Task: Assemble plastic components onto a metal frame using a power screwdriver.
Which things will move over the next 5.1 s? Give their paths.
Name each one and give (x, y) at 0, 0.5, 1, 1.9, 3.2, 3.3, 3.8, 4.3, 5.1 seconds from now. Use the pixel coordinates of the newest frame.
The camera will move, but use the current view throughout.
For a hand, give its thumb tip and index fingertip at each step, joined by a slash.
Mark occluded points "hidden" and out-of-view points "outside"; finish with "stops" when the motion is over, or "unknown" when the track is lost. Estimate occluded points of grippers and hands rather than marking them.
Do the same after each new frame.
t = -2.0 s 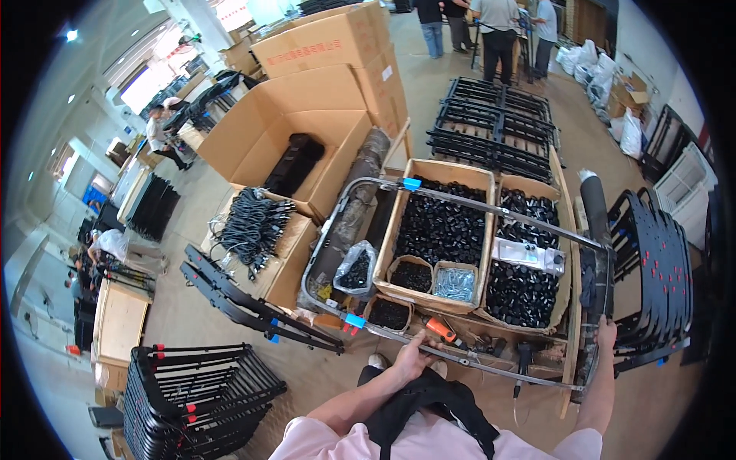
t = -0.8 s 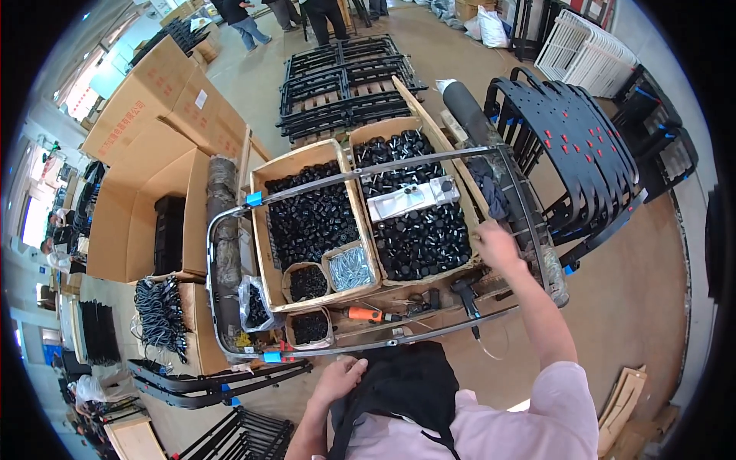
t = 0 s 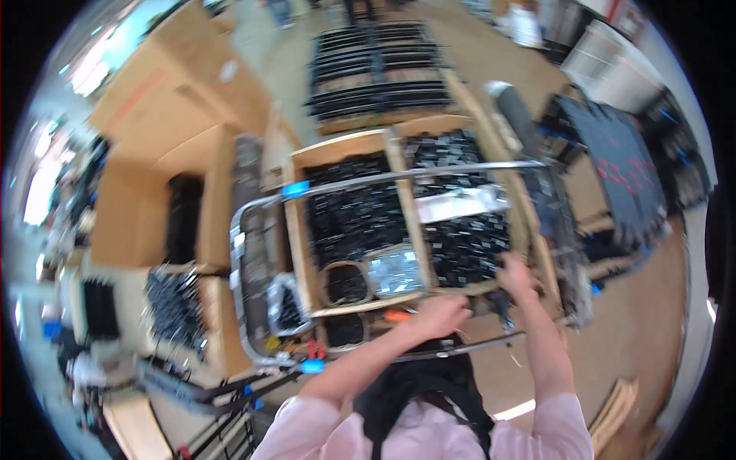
black vented plastic cover: (182, 216) (182, 216) (182, 216) (180, 220) (291, 294) (293, 283) (270, 280) (263, 291) (255, 287)
left hand: (465, 314)/(460, 309) (418, 339)/(414, 334) (228, 329)/(228, 329) (189, 233)/(188, 234) (268, 315)/(273, 309) (246, 302)/(246, 293) (243, 342)/(243, 331) (271, 350)/(258, 340) (321, 377)/(321, 374)
right hand: (499, 269)/(497, 259) (494, 263)/(494, 255) (495, 261)/(493, 252) (386, 310)/(389, 301) (305, 299)/(303, 288) (304, 290)/(302, 285) (280, 278)/(280, 276) (276, 286)/(276, 276) (353, 337)/(357, 335)

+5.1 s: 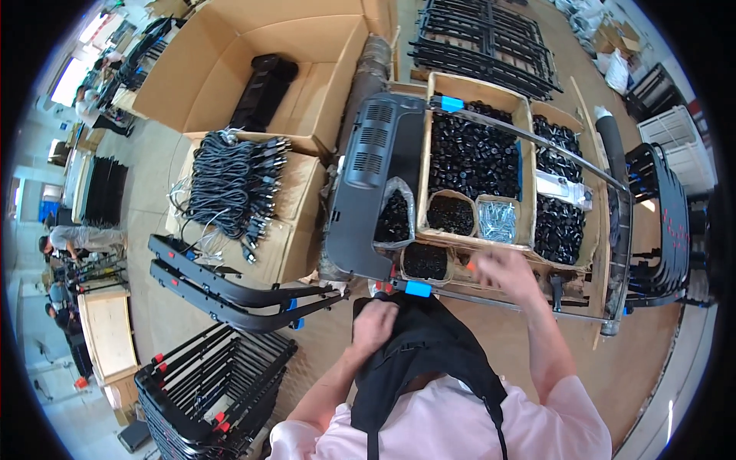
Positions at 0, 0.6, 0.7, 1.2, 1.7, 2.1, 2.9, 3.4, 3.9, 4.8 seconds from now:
orange power screwdriver: (473, 267) (473, 267) (473, 267) (498, 276) (494, 321) (513, 350) (516, 294) (500, 249) (406, 176) (347, 141)
handful of small black screws: hidden hidden hidden hidden hidden (429, 266) (406, 314) (399, 289) (378, 212) (380, 200)
left hand: (392, 309)/(391, 305) (430, 281)/(432, 262) (427, 283)/(429, 266) (435, 260)/(430, 258) (439, 254)/(433, 260) (434, 252)/(442, 258) (410, 295)/(411, 300) (389, 265)/(401, 269) (364, 188)/(376, 189) (365, 186)/(381, 183)
right hand: (477, 266)/(472, 267) (477, 281)/(469, 285) (474, 268)/(466, 271) (499, 269)/(492, 271) (492, 316)/(491, 308) (491, 350)/(515, 321) (479, 296)/(492, 262) (469, 259)/(476, 216) (402, 199)/(404, 157) (350, 162)/(350, 134)

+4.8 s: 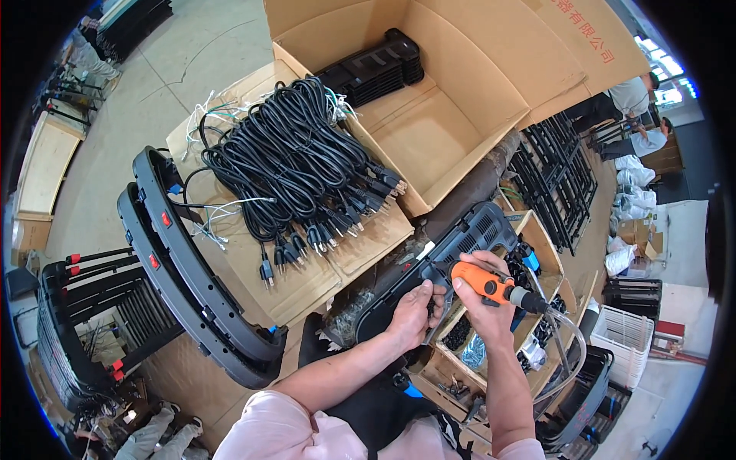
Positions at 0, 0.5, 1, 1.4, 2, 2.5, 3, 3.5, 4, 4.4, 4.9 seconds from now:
orange power screwdriver: (486, 284) (474, 277) (474, 277) (513, 321) (500, 396) (479, 424) (459, 426) (449, 435) (445, 441) (459, 429) (457, 422)
handful of small black screws: (432, 306) (436, 305) (435, 312) (428, 324) (408, 377) (400, 384) (393, 390) (386, 395) (384, 406) hidden hidden
left hand: (428, 282)/(443, 291) (432, 281)/(446, 291) (436, 291)/(447, 295) (430, 300)/(441, 311) (412, 361)/(421, 365) (404, 380)/(413, 381) (396, 370)/(406, 375) (391, 379)/(399, 384) (394, 388)/(401, 393) (378, 368)/(386, 374) (397, 340)/(397, 335)
right hand: (457, 283)/(476, 256) (447, 278)/(461, 251) (446, 279)/(455, 256) (485, 321)/(508, 290) (484, 399)/(503, 374) (462, 427)/(484, 405) (441, 428)/(462, 407) (429, 433)/(451, 416) (425, 439)/(447, 423) (438, 426)/(463, 408) (443, 420)/(457, 400)

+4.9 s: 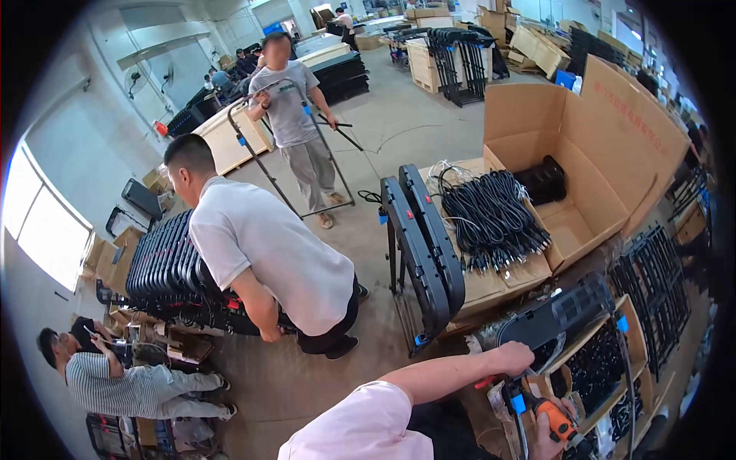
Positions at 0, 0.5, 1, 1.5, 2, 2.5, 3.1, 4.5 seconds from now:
orange power screwdriver: (555, 421) (562, 425) hidden hidden hidden (573, 428) (548, 413) (547, 400)
left hand: (517, 367)/(517, 366) (518, 367)/(520, 365) (518, 368)/(519, 366) (524, 346)/(519, 359) (490, 373)/(494, 378) (498, 351)/(496, 367) (502, 378)/(524, 364) (499, 374)/(498, 383)
right hand: (547, 413)/(561, 399) (550, 417)/(570, 410) outside outside (592, 423)/(580, 427) (564, 420)/(586, 413) (531, 403)/(553, 391) (528, 393)/(549, 376)

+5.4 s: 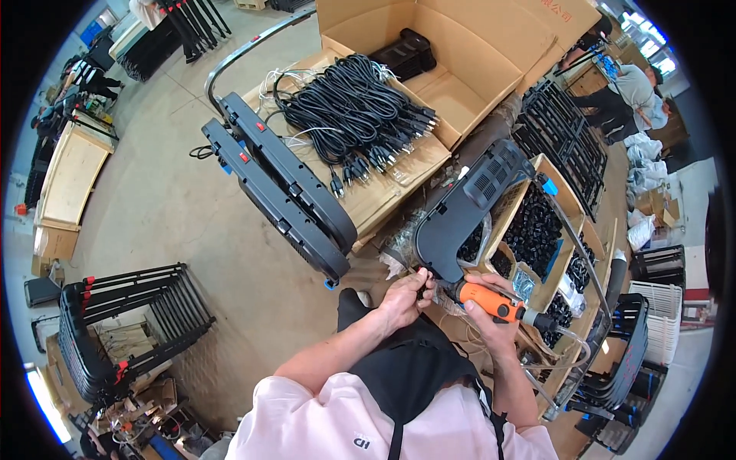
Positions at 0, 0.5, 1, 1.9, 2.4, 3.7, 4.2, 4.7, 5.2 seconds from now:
orange power screwdriver: (493, 304) (490, 307) (483, 296) (475, 282) (510, 265) (473, 224) (469, 222) (535, 220) (585, 194)
handful of small black screws: (421, 292) (422, 295) (429, 300) (427, 285) (426, 276) hidden (439, 270) (465, 239) (528, 208)
left hand: (423, 268)/(429, 277) (425, 272)/(431, 279) (427, 276)/(439, 287) (431, 283)/(443, 289) (428, 251)/(437, 253) (446, 256)/(457, 258) (438, 248)/(449, 252) (462, 214)/(471, 219) (526, 187)/(534, 194)
right hand: (469, 305)/(485, 277) (465, 309)/(481, 281) (460, 295)/(473, 270) (450, 284)/(460, 262) (485, 269)/(500, 238) (450, 229)/(455, 208) (447, 228)/(450, 210) (510, 229)/(519, 199) (569, 194)/(575, 177)

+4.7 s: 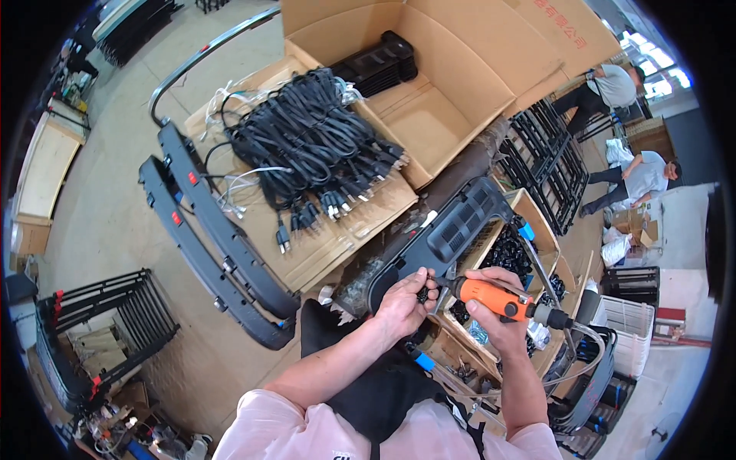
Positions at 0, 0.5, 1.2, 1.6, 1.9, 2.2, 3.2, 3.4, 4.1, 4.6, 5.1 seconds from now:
orange power screwdriver: (500, 300) (563, 259) (558, 218) (551, 210) (549, 213) (548, 214) (551, 195) (543, 189) (537, 183) stops
handful of small black screws: (422, 296) (498, 259) (494, 247) (492, 241) (491, 244) (493, 242) (501, 229) (496, 239) (492, 240) (490, 238) (481, 238)
left hand: (421, 268)/(431, 273) (499, 235)/(507, 242) (495, 226)/(499, 235) (495, 223)/(501, 228) (496, 225)/(501, 229) (497, 222)/(502, 226) (496, 211)/(506, 215) (495, 220)/(504, 224) (496, 223)/(503, 226) (494, 221)/(498, 221) (486, 220)/(490, 220)
right hand: (469, 306)/(486, 273) (546, 258)/(557, 236) (544, 216)/(549, 203) (536, 213)/(539, 199) (535, 217)/(537, 205) (534, 217)/(536, 206) (536, 196)/(541, 180) (528, 191)/(534, 175) (523, 188)/(524, 177) (527, 189)/(528, 175) (526, 189)/(524, 171)

